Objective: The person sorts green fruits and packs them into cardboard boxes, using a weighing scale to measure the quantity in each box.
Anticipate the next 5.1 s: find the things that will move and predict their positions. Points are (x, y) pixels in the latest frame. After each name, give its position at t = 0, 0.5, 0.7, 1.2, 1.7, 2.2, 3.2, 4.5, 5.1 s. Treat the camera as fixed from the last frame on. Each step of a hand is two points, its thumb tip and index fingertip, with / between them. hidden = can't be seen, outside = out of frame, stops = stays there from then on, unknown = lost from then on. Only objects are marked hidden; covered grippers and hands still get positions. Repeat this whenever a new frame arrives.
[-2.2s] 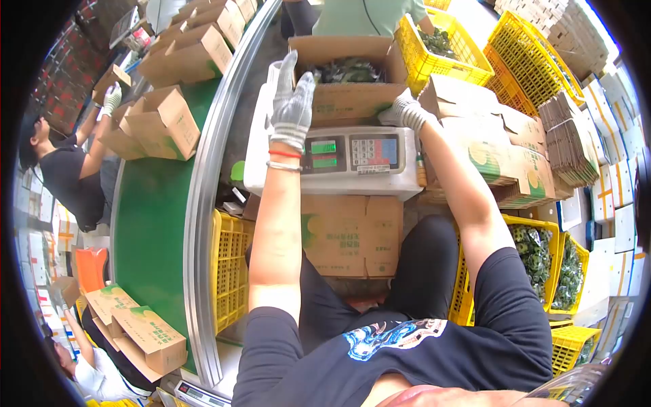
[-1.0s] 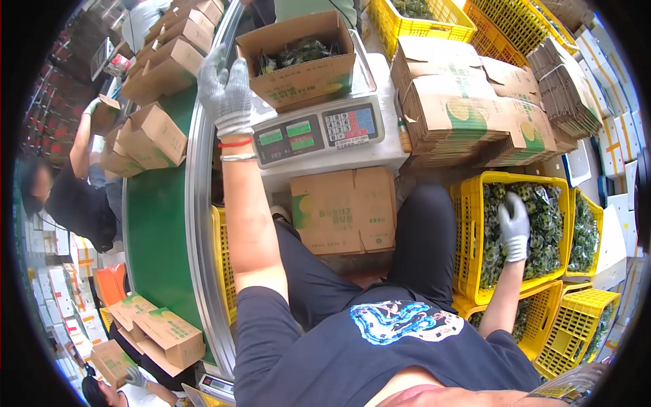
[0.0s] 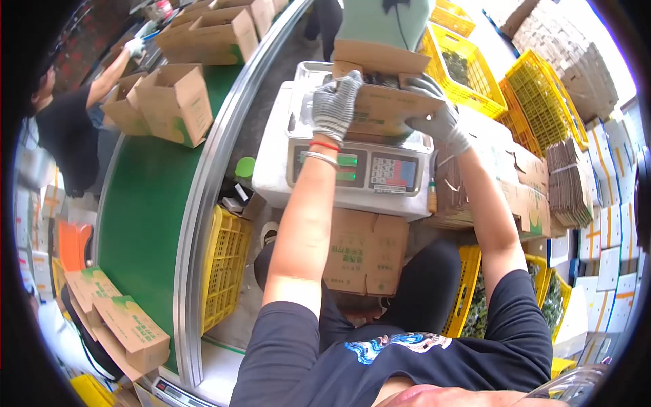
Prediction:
printed cardboard box: (378, 94) (280, 100) (190, 164) (153, 140) (170, 144) stops
printed cardboard box: (364, 252) (364, 252) (364, 252) (364, 252) (353, 252) (365, 258) (373, 264) (376, 258) (408, 269)
left hand: (355, 74)/(360, 86) (198, 99)/(207, 99) (143, 152)/(132, 173) (190, 162)/(158, 171) (321, 248)/(297, 243) (320, 262)/(326, 252) (358, 271)/(343, 260) (359, 257)/(343, 235) (393, 289)/(416, 251)
right hand: (409, 122)/(414, 86) (324, 153)/(333, 96) (224, 203)/(235, 151) (275, 249)/(275, 223) (382, 260)/(403, 239) (427, 252)/(439, 231) (404, 277)/(421, 255) (409, 264)/(422, 237) (488, 345)/(497, 342)

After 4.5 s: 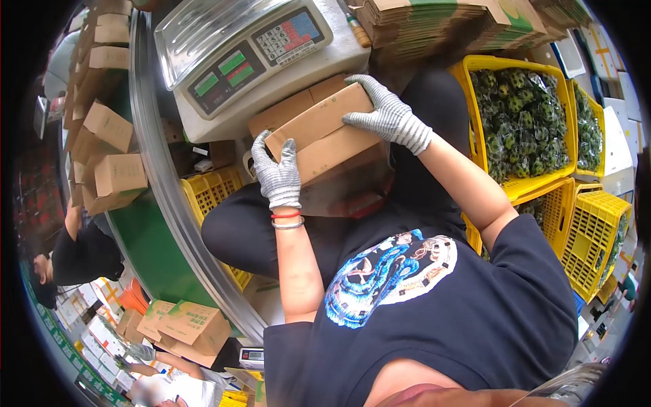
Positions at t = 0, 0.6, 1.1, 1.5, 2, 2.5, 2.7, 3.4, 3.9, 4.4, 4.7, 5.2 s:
printed cardboard box: (320, 130) (411, 134) (535, 93) (547, 173) (536, 180) (534, 183) (531, 191) (529, 184) (534, 177) (527, 171) (518, 138) (508, 134)
plastic-wrapped green fruits: hidden hidden hidden hidden hidden hidden hidden (484, 248) (525, 235) (579, 205) (516, 121) (507, 116)
left hand: (292, 141)/(264, 130) (348, 156)/(336, 100) (487, 61)/(461, 30) (515, 132)/(518, 132) (514, 143)/(510, 137) (512, 144)/(513, 142) (512, 149)/(513, 147) (513, 143)/(513, 140) (518, 147)/(517, 141) (505, 138)/(509, 135) (496, 121)/(504, 122) (495, 124)/(502, 124)
right hand: (346, 118)/(350, 80) (523, 188)/(534, 182) (484, 237)/(499, 236) (483, 234)/(490, 233) (510, 231)/(513, 227) (481, 253)/(493, 247) (472, 258)/(486, 249) (479, 248)/(483, 239) (520, 247)/(527, 234) (576, 201)/(588, 179) (543, 217)/(548, 210) (466, 231)/(467, 232)

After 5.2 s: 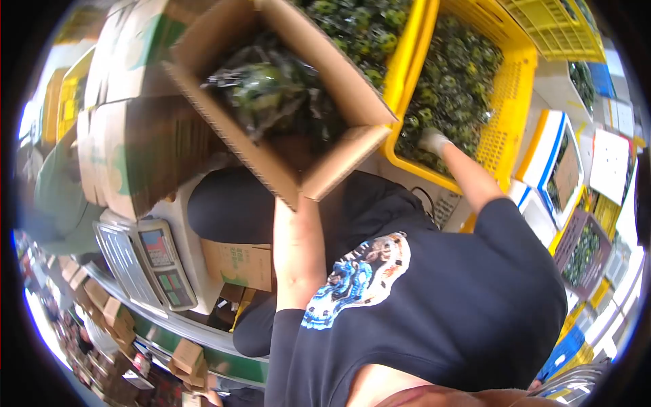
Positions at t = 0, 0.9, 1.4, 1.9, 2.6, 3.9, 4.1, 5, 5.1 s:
printed cardboard box: (280, 100) (140, 159) (110, 303) (119, 289) stops
plastic-wrapped green fruits: (259, 90) (118, 174) (111, 306) (121, 322) hidden hidden hidden hidden hidden
left hand: (264, 113)/(280, 84) (164, 224)/(145, 179) (128, 344)/(121, 346) (155, 358)/(153, 354) (153, 344)/(148, 340) (107, 320)/(104, 321) (106, 327)/(104, 328) (108, 307)/(106, 303) (104, 318)/(102, 315)
right hand: (418, 143)/(422, 139) (231, 213)/(199, 180) (124, 263)/(92, 256) (170, 235)/(156, 231) (315, 102)/(313, 80) (311, 63)/(313, 40) (309, 66)/(309, 40) (453, 120)/(455, 112) (448, 137)/(449, 129)

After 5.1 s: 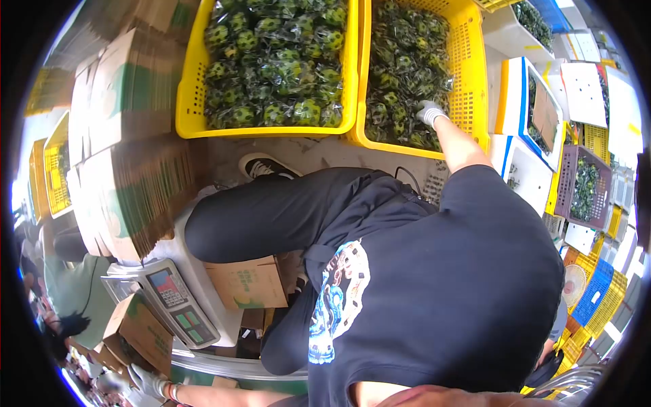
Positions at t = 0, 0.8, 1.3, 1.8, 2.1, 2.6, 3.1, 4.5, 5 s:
plastic-wrapped green fruit: hidden (389, 104) (395, 106) (143, 246) (127, 371) (152, 389) hidden hidden hidden
left hand: (131, 367)/(129, 365) (185, 383)/(185, 384) (182, 369)/(180, 371) (165, 376)/(158, 384) (165, 369)/(158, 381) (181, 392)/(177, 399) (165, 384)/(160, 387) (373, 77)/(353, 43) (367, 47)/(348, 21)
right hand: (417, 113)/(416, 105) (390, 120)/(387, 107) (395, 103)/(392, 103) (156, 245)/(128, 217) (124, 372)/(108, 366) (136, 385)/(132, 382) (127, 344)/(121, 336) (415, 23)/(424, 16) (401, 62)/(397, 48)

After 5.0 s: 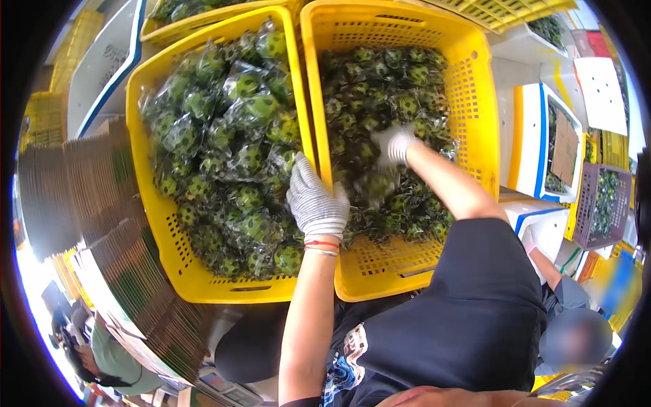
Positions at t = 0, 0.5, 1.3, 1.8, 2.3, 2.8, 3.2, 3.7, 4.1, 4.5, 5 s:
plastic-wrapped green fruit: hidden (343, 181) (174, 361) outside outside outside outside hidden hidden hidden hidden
left hand: (334, 183)/(298, 155) (333, 221)/(295, 193) outside outside outside outside outside outside outside outside outside
right hand: (386, 160)/(380, 131) (324, 210)/(321, 186) (196, 405)/(171, 396) outside outside (246, 278)/(226, 257) (236, 298)/(221, 278) outside outside outside outside

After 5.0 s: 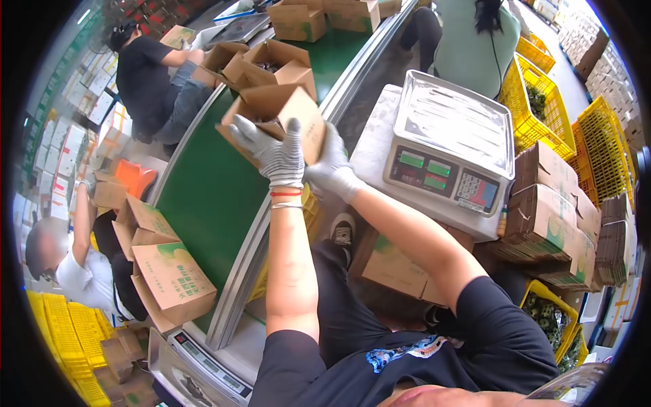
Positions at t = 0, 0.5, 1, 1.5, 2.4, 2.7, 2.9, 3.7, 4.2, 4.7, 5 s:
printed cardboard box: (275, 124) (255, 110) stops
printed cardboard box: (409, 267) (418, 255) (419, 251) (439, 270) (429, 260) (427, 274) (427, 266) (444, 271) (451, 283) (456, 273) (479, 276)
left hand: (301, 115)/(236, 114) (338, 153)/(288, 141) (386, 248)/(383, 238) (420, 299)/(412, 257) (417, 272)/(393, 245) (418, 277)/(395, 245) (419, 266)/(405, 243) (458, 268)/(474, 255) (451, 311)/(484, 277) (454, 304)/(486, 270) (498, 296)/(514, 238)
right hand: (298, 160)/(320, 121) (428, 252)/(445, 238) (471, 266)/(490, 252) (489, 277)/(494, 253) (470, 288)/(491, 259) (463, 306)/(471, 286) (471, 292)/(489, 267) (510, 339)/(524, 333) (516, 362)/(530, 361) (453, 382)/(463, 384) (444, 391)/(461, 389)

